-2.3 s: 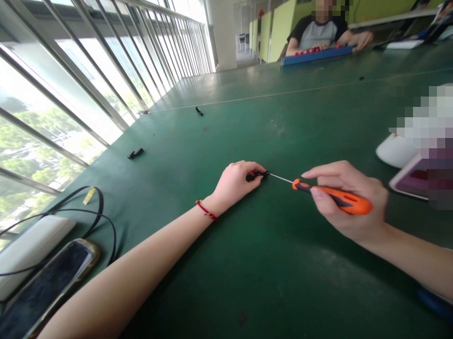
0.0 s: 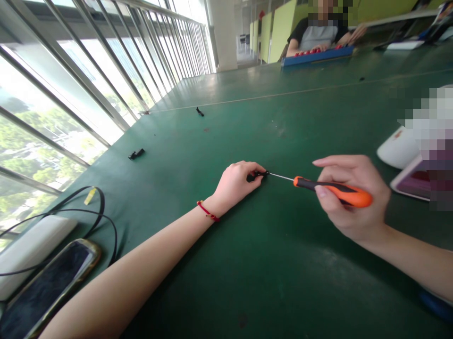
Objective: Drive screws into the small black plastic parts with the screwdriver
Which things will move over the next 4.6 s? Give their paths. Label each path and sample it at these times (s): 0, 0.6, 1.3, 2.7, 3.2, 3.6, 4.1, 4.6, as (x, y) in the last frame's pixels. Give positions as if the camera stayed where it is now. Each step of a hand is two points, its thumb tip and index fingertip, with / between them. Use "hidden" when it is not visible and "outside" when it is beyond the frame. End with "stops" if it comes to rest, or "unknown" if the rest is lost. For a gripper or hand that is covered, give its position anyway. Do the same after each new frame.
orange and black screwdriver: (323, 187) (323, 176) (323, 190) stops
right hand: (313, 188)/(317, 165) (315, 188)/(331, 158) (308, 187)/(311, 167) (310, 187)/(308, 184) (308, 187)/(309, 177) (308, 186)/(324, 156) (303, 186)/(315, 160) (305, 186)/(313, 168)

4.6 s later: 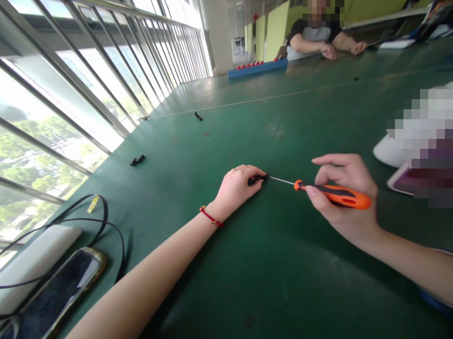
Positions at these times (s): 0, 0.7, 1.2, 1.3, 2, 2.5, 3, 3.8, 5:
left hand: (261, 181)/(266, 178) (261, 182)/(267, 178) (261, 181)/(267, 177) (261, 181)/(267, 177) (261, 181)/(267, 178) (261, 182)/(267, 178) (261, 181)/(266, 176) (260, 179)/(264, 169) (261, 179)/(263, 179)
right hand: (304, 188)/(312, 172) (309, 186)/(317, 173) (306, 189)/(321, 166) (301, 190)/(309, 178) (307, 191)/(326, 161) (302, 192)/(310, 170) (299, 193)/(299, 188) (303, 190)/(306, 187) (305, 187)/(309, 193)

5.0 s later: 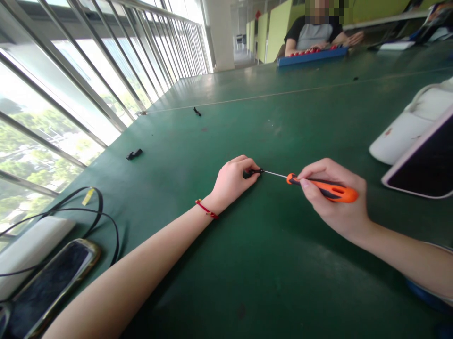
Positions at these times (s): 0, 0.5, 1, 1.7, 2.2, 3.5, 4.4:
orange and black screwdriver: (314, 186) (354, 150) (307, 190) (316, 193) stops
right hand: (299, 180)/(303, 186) (326, 155)/(342, 152) (293, 191)/(293, 184) (304, 187)/(304, 194) (305, 188)/(305, 194) (300, 188)/(308, 169) (303, 189)/(315, 161)

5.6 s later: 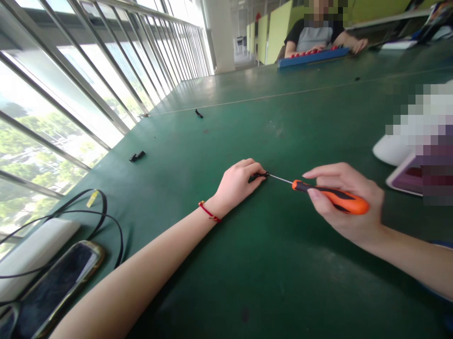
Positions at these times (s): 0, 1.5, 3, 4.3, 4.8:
right hand: (306, 189)/(305, 182) (306, 192)/(305, 185) (303, 195)/(315, 162) (306, 191)/(312, 169) (305, 193)/(314, 167)

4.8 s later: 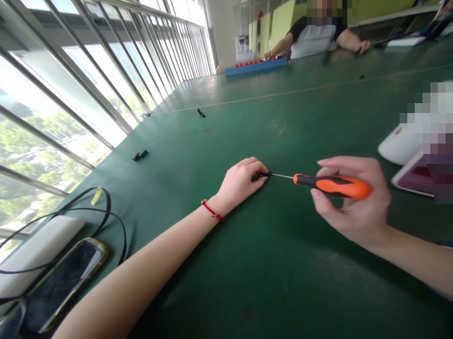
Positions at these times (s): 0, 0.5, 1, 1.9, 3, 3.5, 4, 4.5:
right hand: (309, 192)/(318, 166) (307, 195)/(329, 159) (308, 194)/(327, 158) (310, 191)/(321, 168) (309, 194)/(334, 157) (316, 192)/(330, 164) (313, 190)/(326, 163) (309, 193)/(324, 161)

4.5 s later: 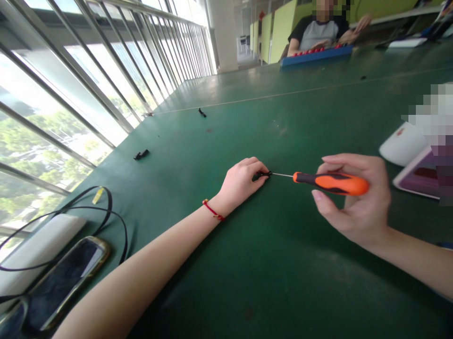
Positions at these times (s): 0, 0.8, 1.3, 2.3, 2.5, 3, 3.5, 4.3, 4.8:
orange and black screwdriver: (322, 181) (324, 193) (324, 193) (324, 189) (327, 182) (324, 177) (326, 189) (321, 197) (322, 196)
right hand: (311, 193)/(327, 162) (309, 192)/(309, 184) (306, 193)/(306, 179) (309, 191)/(313, 171) (307, 193)/(339, 149) (309, 193)/(335, 156) (308, 194)/(327, 159) (303, 195)/(303, 186) (303, 194)/(304, 185)

